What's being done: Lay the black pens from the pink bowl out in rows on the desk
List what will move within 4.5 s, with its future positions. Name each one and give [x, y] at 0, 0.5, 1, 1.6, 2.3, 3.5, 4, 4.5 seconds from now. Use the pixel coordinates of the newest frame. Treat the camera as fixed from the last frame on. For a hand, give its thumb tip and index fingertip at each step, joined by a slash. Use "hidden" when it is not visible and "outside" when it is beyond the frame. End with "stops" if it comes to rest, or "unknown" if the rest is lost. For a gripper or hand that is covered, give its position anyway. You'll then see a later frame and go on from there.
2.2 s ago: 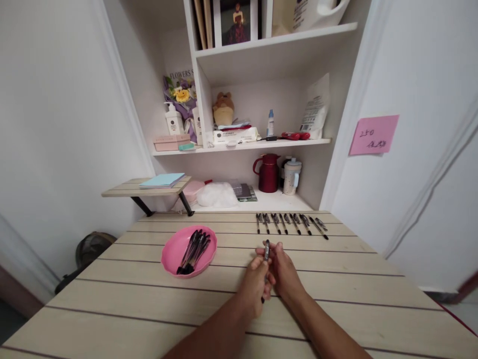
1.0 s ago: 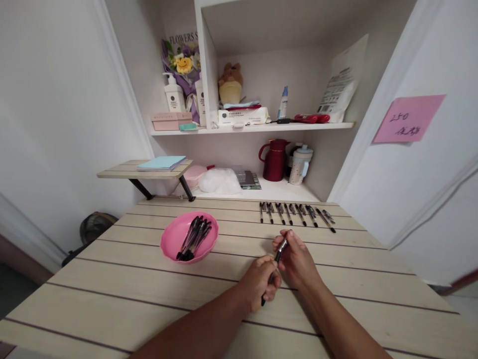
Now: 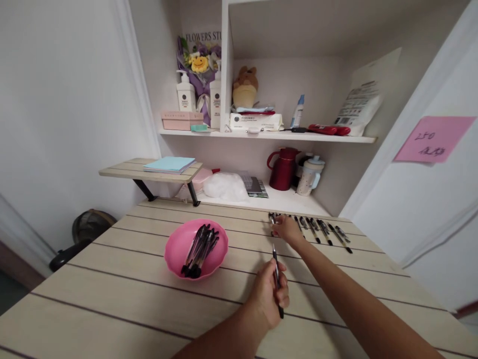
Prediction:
black pen: [278, 282] [271, 274] [271, 275] [271, 274] [274, 277] [274, 278] [272, 279] [270, 278]
clear and black pen cap: [272, 220] [259, 213] stops
left hand: [274, 261]/[282, 270] [266, 258]/[276, 266] [266, 258]/[276, 265] [265, 254]/[275, 262] [271, 256]/[277, 266] [272, 258]/[279, 268] stops
right hand: [272, 227]/[272, 226] [264, 216]/[264, 214] [272, 209]/[274, 213] [262, 232]/[264, 246] [269, 240]/[267, 253] [273, 231]/[270, 232] [270, 224]/[269, 228] [266, 223]/[267, 224]

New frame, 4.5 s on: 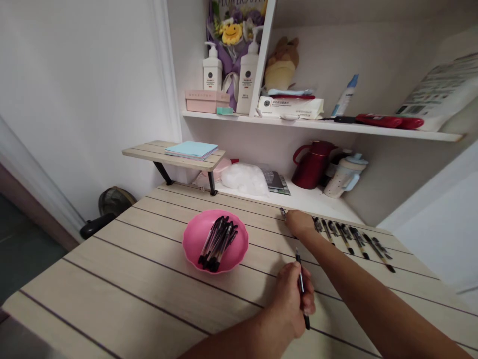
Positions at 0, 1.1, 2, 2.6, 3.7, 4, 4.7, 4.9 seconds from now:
black pen: [302, 288] [292, 276] [283, 222] stops
black pen: hidden hidden hidden hidden hidden hidden [256, 238] [301, 298]
clear and black pen cap: hidden hidden hidden hidden hidden hidden [272, 230] [324, 284]
left hand: [298, 265]/[306, 275] [284, 255]/[291, 259] [286, 262]/[289, 257] [289, 264]/[291, 258] [223, 232]/[221, 228] [211, 241]/[211, 244] [257, 245]/[256, 242] [314, 293]/[311, 293]
right hand: [288, 221]/[289, 222] [294, 295]/[303, 302] [287, 228]/[285, 226] [286, 228]/[287, 227] [275, 294]/[271, 295] [275, 295]/[272, 297] [291, 281]/[282, 289] [333, 275]/[302, 268]

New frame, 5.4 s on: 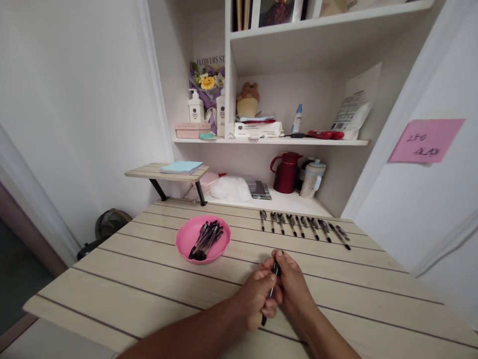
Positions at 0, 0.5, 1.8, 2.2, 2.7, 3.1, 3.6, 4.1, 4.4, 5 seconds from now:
black pen: [270, 292] [277, 295] [278, 296] [277, 295] [279, 298] [274, 305] [275, 302] stops
clear and black pen cap: [276, 265] [290, 254] [364, 257] [362, 256] [368, 259] stops
left hand: [279, 274]/[281, 280] [282, 288]/[288, 289] [282, 282]/[290, 288] [282, 280]/[289, 288] [284, 280]/[289, 284] [285, 278]/[288, 288] stops
right hand: [278, 249]/[275, 257] [295, 246]/[289, 244] [367, 262]/[366, 262] [366, 258]/[365, 264] [315, 264]/[309, 273] unknown

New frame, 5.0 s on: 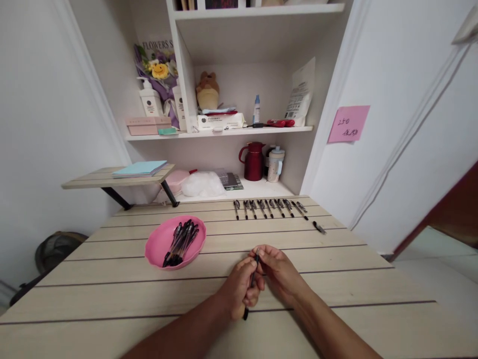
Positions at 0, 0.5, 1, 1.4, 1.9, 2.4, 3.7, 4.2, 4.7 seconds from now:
black pen: [252, 285] [254, 290] [254, 288] [255, 288] [255, 288] [253, 278] [321, 236] stops
small silver pen tip: [263, 247] [267, 244] [307, 238] [328, 236] [326, 234] hidden hidden hidden hidden
left hand: [258, 260]/[259, 270] [262, 267]/[264, 277] [263, 268]/[264, 277] [264, 267]/[264, 276] [263, 267]/[265, 276] [250, 255]/[252, 259] [251, 258]/[258, 257] [252, 259]/[258, 259] [211, 232]/[212, 228]
right hand: [260, 250]/[254, 255] [271, 242]/[266, 242] [312, 237]/[313, 238] [331, 240]/[330, 239] [326, 236]/[328, 237] [275, 276]/[282, 290] [332, 247]/[333, 250] [324, 248]/[326, 249] [249, 255]/[250, 262]

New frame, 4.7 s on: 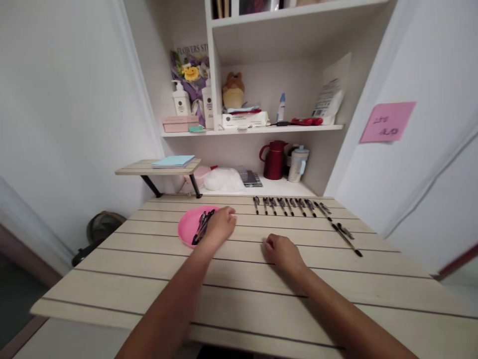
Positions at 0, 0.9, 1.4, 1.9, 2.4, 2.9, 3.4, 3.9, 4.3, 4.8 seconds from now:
black pen: hidden [227, 223] [283, 245] [284, 256] [286, 254] [285, 255] [286, 260] stops
clear and black pen cap: hidden [234, 209] [285, 227] [313, 222] [325, 222] stops
small silver pen tip: hidden hidden hidden [289, 233] [291, 233] [287, 230] [289, 231] [290, 233] [292, 234] [308, 232]
left hand: [235, 219]/[236, 216] [228, 227]/[228, 228] [288, 244]/[290, 244] [290, 247]/[292, 245] [292, 248]/[293, 246] [291, 243]/[292, 248] [291, 244]/[294, 251] stops
right hand: [269, 244]/[269, 251] [264, 233]/[263, 242] [283, 224]/[278, 228] [312, 217]/[308, 222] [326, 227]/[329, 228] [292, 223]/[289, 236] [291, 230]/[290, 239] [293, 230]/[288, 236] [296, 228]/[287, 231] [293, 231]/[289, 237]

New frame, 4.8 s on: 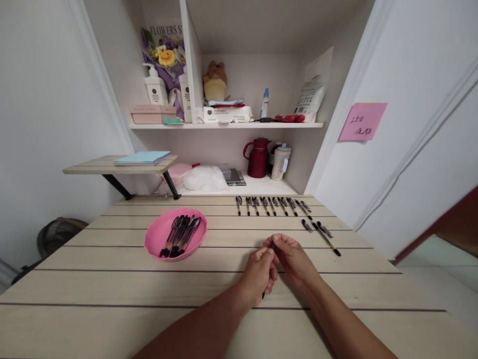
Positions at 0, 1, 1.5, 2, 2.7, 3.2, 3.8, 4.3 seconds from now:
black pen: [267, 269] [270, 266] [270, 265] [268, 265] [307, 236] [311, 235] stops
small silver pen tip: [290, 236] [315, 231] hidden hidden hidden hidden hidden hidden
left hand: [273, 250]/[277, 261] [275, 253]/[278, 262] [275, 252]/[278, 262] [271, 247]/[276, 257] [263, 242]/[274, 246] [266, 244]/[274, 249] [269, 245]/[275, 250] [271, 246]/[276, 250]
right hand: [274, 237]/[270, 243] [315, 236]/[314, 237] [314, 233]/[315, 236] [305, 237]/[308, 245] [316, 245]/[315, 252] [317, 245]/[318, 248] stops

